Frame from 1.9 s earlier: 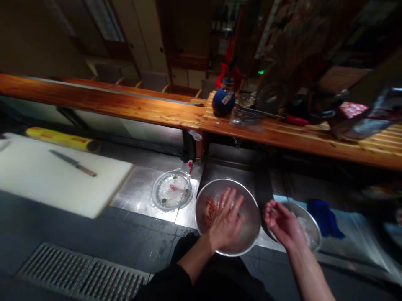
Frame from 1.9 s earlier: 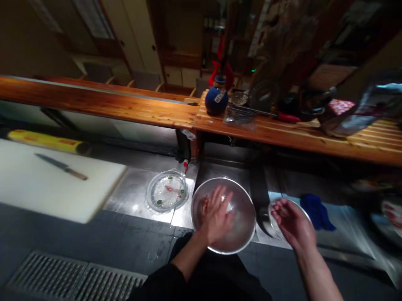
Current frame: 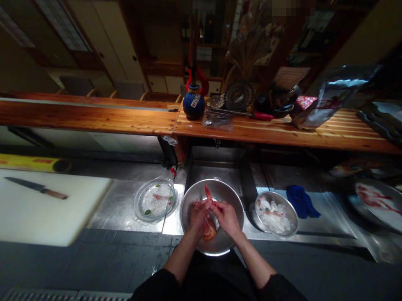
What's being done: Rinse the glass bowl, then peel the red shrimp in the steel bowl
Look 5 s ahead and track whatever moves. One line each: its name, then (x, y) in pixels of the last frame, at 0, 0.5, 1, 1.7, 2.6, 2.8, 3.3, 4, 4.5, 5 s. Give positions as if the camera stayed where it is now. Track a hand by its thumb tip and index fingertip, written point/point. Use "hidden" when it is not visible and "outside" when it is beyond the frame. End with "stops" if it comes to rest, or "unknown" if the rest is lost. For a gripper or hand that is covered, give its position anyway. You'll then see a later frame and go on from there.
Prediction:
red shrimp: (209, 200) (208, 203) (210, 202) (216, 206) (209, 204) (214, 205) (208, 202) (207, 208) (209, 205) (209, 210)
right hand: (212, 206)/(208, 208) (214, 208)/(209, 204) (212, 208)/(210, 208) (216, 200)/(213, 205) (213, 203)/(215, 212) (214, 196)/(213, 200) (213, 205)/(212, 207) (212, 207)/(211, 209) (212, 206)/(210, 210) (214, 211)/(211, 211)

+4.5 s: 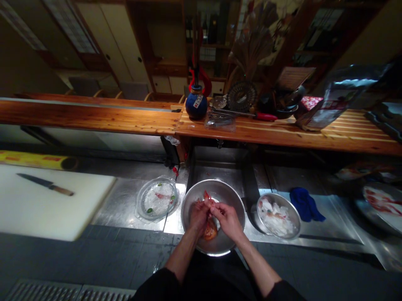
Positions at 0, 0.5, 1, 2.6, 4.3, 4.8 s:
red shrimp: (210, 205) (210, 210) (208, 209) (197, 211) (158, 194) (158, 194)
right hand: (212, 206)/(210, 210) (215, 211)/(211, 211) (213, 211)/(208, 211) (192, 200)/(199, 211) (211, 216)/(209, 208) (202, 213)/(200, 215)

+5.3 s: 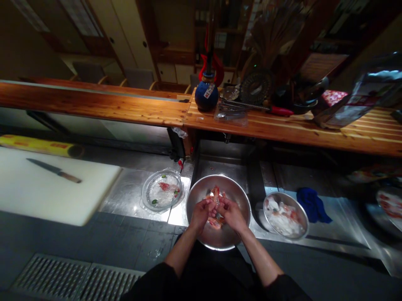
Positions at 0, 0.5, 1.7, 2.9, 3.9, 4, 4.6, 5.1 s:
right hand: (216, 204)/(214, 205) (221, 208)/(219, 206) (217, 211)/(218, 212) (221, 202)/(214, 201) (220, 195)/(215, 198) (217, 198)/(215, 200) (216, 206)/(218, 209) (219, 203)/(220, 201)

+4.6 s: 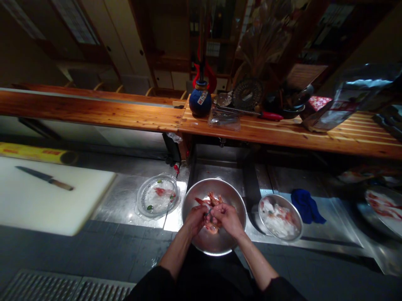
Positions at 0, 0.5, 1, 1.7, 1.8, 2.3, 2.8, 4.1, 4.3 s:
red shrimp: (207, 207) (209, 204) (209, 207) (210, 214) (211, 214) (208, 214) (208, 215) (209, 211) (210, 210)
left hand: (210, 212)/(209, 211) (212, 206)/(212, 203) (212, 204)/(212, 207) unknown
right hand: (211, 210)/(214, 213) (214, 206)/(215, 204) (213, 208)/(214, 208) (212, 215)/(210, 217) (214, 215)/(210, 216) (213, 215)/(206, 215) (211, 214)/(207, 216) (211, 214)/(212, 215) (211, 211)/(213, 216)

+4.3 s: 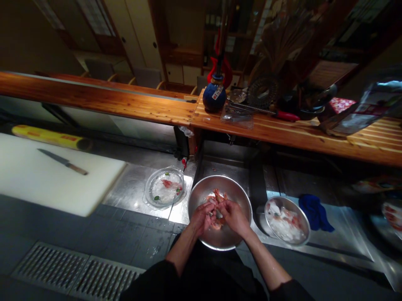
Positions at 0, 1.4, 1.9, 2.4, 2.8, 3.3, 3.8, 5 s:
red shrimp: (215, 206) (172, 185) stops
red shrimp: hidden hidden (212, 221) (216, 207) (215, 207) (211, 205) (212, 211) (216, 206)
left hand: (216, 205)/(216, 204) (243, 240)/(242, 213) (196, 198)/(197, 194) (219, 208)/(220, 211) (214, 202)/(215, 200) (212, 205)/(214, 210) (212, 210)/(211, 215) (215, 203)/(216, 209)
right hand: (217, 206)/(219, 212) (256, 205)/(251, 204) (217, 219)/(217, 217) (216, 212)/(212, 204) (217, 208)/(220, 209) (215, 211)/(212, 210) (213, 214)/(213, 215) (218, 202)/(216, 205)

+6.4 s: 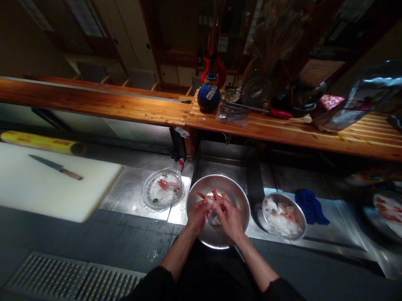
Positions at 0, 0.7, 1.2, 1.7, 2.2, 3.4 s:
red shrimp: (209, 201) (215, 206) (208, 202) (212, 204) (218, 211) (218, 208)
left hand: (214, 203)/(214, 204) (217, 204)/(216, 208) (214, 204)/(215, 207) (215, 212)/(212, 216) (218, 210)/(217, 215) (216, 210)/(216, 213)
right hand: (215, 205)/(214, 207) (217, 193)/(210, 199) (214, 209)/(213, 209) (212, 205)/(214, 209) (220, 199)/(224, 208) (219, 208)/(220, 209)

